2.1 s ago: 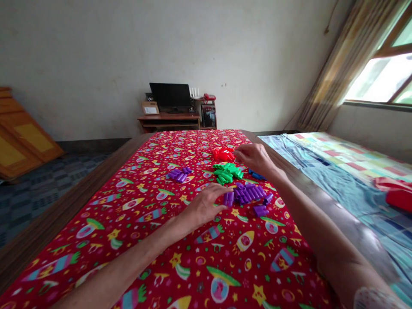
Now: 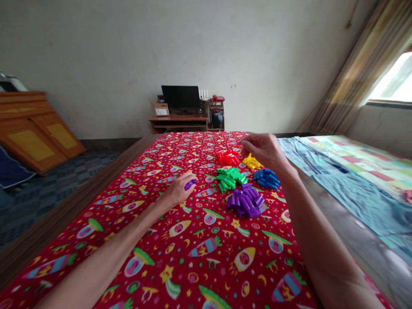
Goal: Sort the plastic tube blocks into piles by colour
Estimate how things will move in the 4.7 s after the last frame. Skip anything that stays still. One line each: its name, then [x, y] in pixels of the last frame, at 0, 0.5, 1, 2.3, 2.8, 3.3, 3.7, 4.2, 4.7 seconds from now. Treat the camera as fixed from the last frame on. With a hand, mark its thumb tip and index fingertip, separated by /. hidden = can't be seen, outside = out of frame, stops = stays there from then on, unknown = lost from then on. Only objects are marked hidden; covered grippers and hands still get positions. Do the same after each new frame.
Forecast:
small bunch of purple tube blocks: [189, 185] [228, 210] [213, 212] [205, 213] [200, 210] [200, 207] [200, 207] [199, 207] [226, 215]
pile of purple tube blocks: [246, 202] [249, 202] hidden [249, 206] [249, 206] [248, 210] [249, 206] stops
left hand: [194, 184]/[197, 181] [236, 209]/[243, 203] [218, 213]/[225, 206] [199, 194]/[203, 185] [186, 191]/[192, 186] [187, 194]/[194, 192] stops
right hand: [242, 143]/[242, 153] [253, 184]/[252, 190] unknown

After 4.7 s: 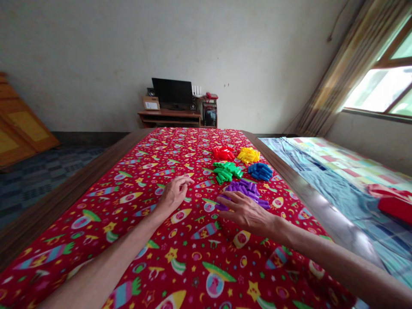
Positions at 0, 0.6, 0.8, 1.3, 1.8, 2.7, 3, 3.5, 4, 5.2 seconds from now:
left hand: [186, 185]/[193, 186] [231, 217]/[232, 191] [243, 214]/[242, 187] [255, 211]/[250, 183] [259, 211]/[253, 181] [258, 211]/[254, 179] [259, 214]/[252, 176] [247, 190]/[246, 174] [147, 166]/[153, 166] [140, 176]/[145, 175]
right hand: [227, 218]/[218, 215] [261, 193]/[256, 179] [256, 188]/[249, 178] [257, 180]/[247, 180] [256, 180]/[250, 187] [252, 177]/[245, 183] [253, 176]/[250, 186] [261, 163]/[250, 169] [305, 135]/[288, 144] [271, 151]/[268, 160]

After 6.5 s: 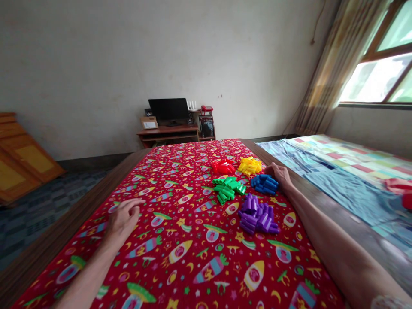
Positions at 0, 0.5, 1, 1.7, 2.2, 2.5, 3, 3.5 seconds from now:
pile of purple tube blocks: [257, 216] [249, 235] [248, 233] [248, 233] [248, 233] [248, 233] [248, 233] [243, 249]
pile of green tube blocks: [228, 189] [205, 196] [200, 205] [197, 215] [195, 223] [195, 223] [195, 223] [186, 243]
pile of blue tube blocks: [265, 185] [227, 203] [229, 207] [229, 207] [229, 207] [229, 207] [229, 207] [220, 215]
pile of red tube blocks: [223, 167] [223, 167] [223, 167] [190, 187] [171, 213] [171, 213] [171, 213] [157, 227]
pile of yellow tube blocks: [250, 167] [250, 167] [249, 167] [205, 183] [194, 194] [194, 194] [194, 194] [178, 203]
right hand: [269, 161]/[267, 171] [226, 169]/[217, 180] [253, 150]/[250, 157] [191, 166]/[188, 176] [193, 160]/[196, 168] [204, 169]/[197, 173] [236, 174]/[228, 176] [228, 196]/[219, 187]

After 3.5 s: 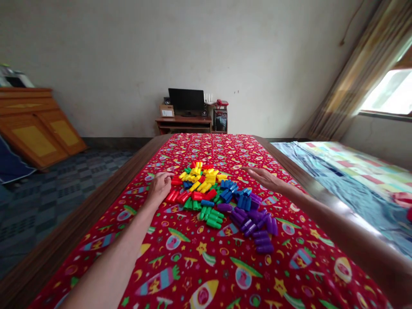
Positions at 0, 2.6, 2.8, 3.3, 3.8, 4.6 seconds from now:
pile of purple tube blocks: [254, 221] [204, 208] [201, 210] [193, 205] [193, 202] [192, 210]
pile of green tube blocks: [206, 211] [174, 228] [170, 230] [180, 200] [163, 223] [160, 232]
pile of blue tube blocks: [236, 193] [195, 199] [195, 202] [195, 195] [185, 196] [182, 214]
pile of red tube blocks: [189, 192] [175, 201] [169, 207] [159, 208] [149, 208] [174, 187]
pile of yellow tube blocks: [203, 179] [172, 182] [177, 186] [161, 186] [167, 181] [163, 176]
left hand: [168, 178]/[174, 177] [180, 155]/[182, 159] [186, 163]/[188, 166] [187, 217]/[193, 198] [144, 189]/[143, 178] [174, 191]/[174, 186]
right hand: [248, 176]/[238, 170] [189, 169]/[186, 176] [200, 176]/[192, 177] [199, 203]/[191, 181] [193, 161]/[192, 162] [189, 190]/[188, 190]

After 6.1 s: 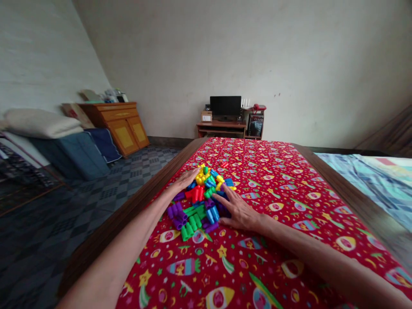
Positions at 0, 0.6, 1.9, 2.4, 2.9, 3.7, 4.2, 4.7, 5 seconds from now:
pile of purple tube blocks: [194, 214] [203, 207] [205, 211] [201, 213] [203, 215] [206, 220] [198, 223] [228, 236] [227, 235]
pile of green tube blocks: [194, 220] [207, 195] [195, 201] [193, 205] [198, 206] [206, 209] [203, 210] [237, 221] [233, 220]
pile of blue tube blocks: [213, 212] [211, 212] [214, 207] [216, 211] [221, 218] [229, 230] [228, 234] [247, 253] [245, 249]
pile of red tube blocks: [196, 194] [191, 197] [178, 194] [182, 194] [207, 197] [250, 202] [243, 194] [261, 197] [259, 195]
pile of yellow tube blocks: [206, 177] [203, 180] [205, 186] [204, 186] [212, 192] [227, 202] [224, 201] [252, 210] [247, 208]
left hand: [196, 172]/[200, 171] [204, 245]/[214, 217] [193, 172]/[198, 167] [183, 184]/[185, 176] unknown
right hand: [218, 222]/[213, 196] [220, 164]/[219, 163] [231, 162]/[229, 165] [214, 166]/[206, 179] [276, 187]/[277, 195] [276, 191]/[270, 191] stops

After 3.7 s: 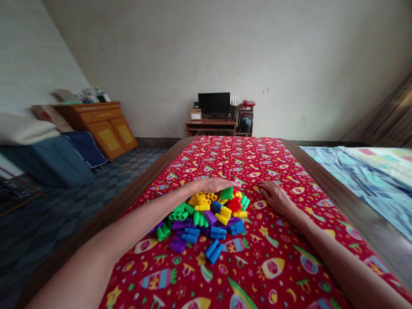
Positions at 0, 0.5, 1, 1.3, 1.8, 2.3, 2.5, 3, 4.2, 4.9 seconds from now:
pile of purple tube blocks: [184, 227] [181, 228] [210, 240] [212, 237] [215, 231] [216, 199] [208, 200] [202, 200] [223, 192] [219, 194]
pile of green tube blocks: [185, 215] [186, 214] [221, 224] [218, 222] [223, 218] [218, 185] [219, 185] [214, 183] [222, 190] [225, 195]
pile of blue tube blocks: [212, 233] [213, 237] [230, 256] [231, 251] [248, 236] [256, 211] [237, 200] [244, 182] [236, 203] [236, 203]
pile of red tube blocks: [232, 203] [228, 194] [245, 197] [244, 194] [249, 190] [258, 191] [251, 187] [259, 181] [253, 186] [252, 177]
pile of yellow tube blocks: [210, 204] [209, 202] [238, 210] [235, 207] [244, 206] [239, 182] [238, 180] [235, 176] [240, 177] [241, 177]
left hand: [233, 182]/[239, 186] [159, 198]/[169, 189] [215, 181]/[220, 175] [217, 169]/[222, 171] [235, 298]/[256, 268] [244, 215]/[254, 207] [267, 236]/[272, 221] [259, 210]/[265, 203] [211, 167]/[214, 170] [198, 162]/[203, 166]
right hand: [261, 189]/[255, 189] [260, 189]/[255, 190] [262, 189]/[256, 189] [264, 188]/[257, 187] [267, 187]/[259, 185] [270, 185]/[264, 183] [275, 179]/[271, 179] [275, 179]/[271, 179] [264, 184]/[259, 180] [263, 173]/[259, 175]

